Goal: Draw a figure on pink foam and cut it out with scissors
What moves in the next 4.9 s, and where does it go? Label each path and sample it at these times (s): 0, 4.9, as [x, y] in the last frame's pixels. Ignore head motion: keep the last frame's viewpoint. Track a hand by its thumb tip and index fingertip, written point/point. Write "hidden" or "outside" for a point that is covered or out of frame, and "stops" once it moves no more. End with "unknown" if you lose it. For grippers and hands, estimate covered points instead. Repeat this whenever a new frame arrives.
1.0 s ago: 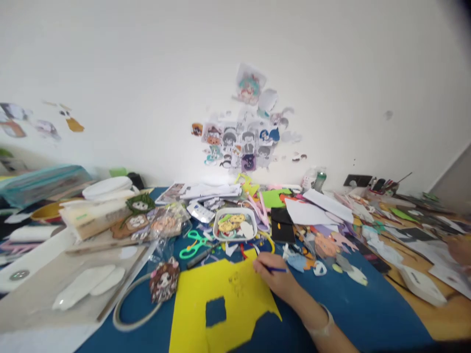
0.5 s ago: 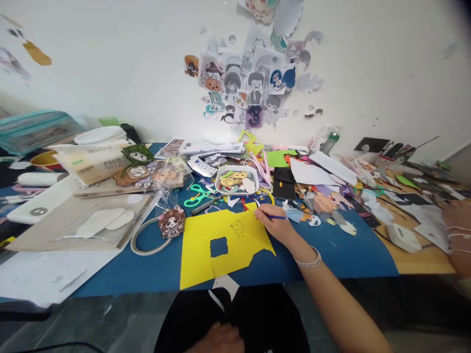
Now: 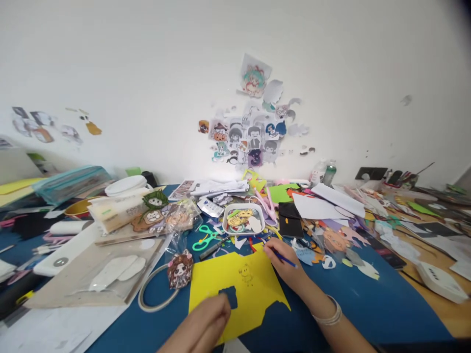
blue pencil: [282, 257] [253, 186]
yellow-green foam scrap with cutouts: [255, 181] [252, 223]
right hand: [266, 248]/[265, 255] [243, 184]/[249, 182]

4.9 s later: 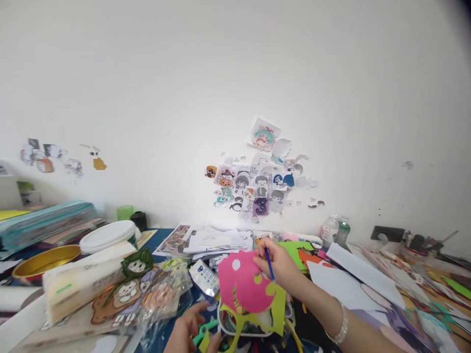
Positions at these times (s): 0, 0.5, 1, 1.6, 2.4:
blue pencil: [269, 264] outside outside outside outside
pink foam sheet: [244, 282] outside outside outside outside
yellow-green foam scrap with cutouts: [263, 317] [261, 304] stops
right hand: [256, 259]/[263, 257] outside outside outside outside

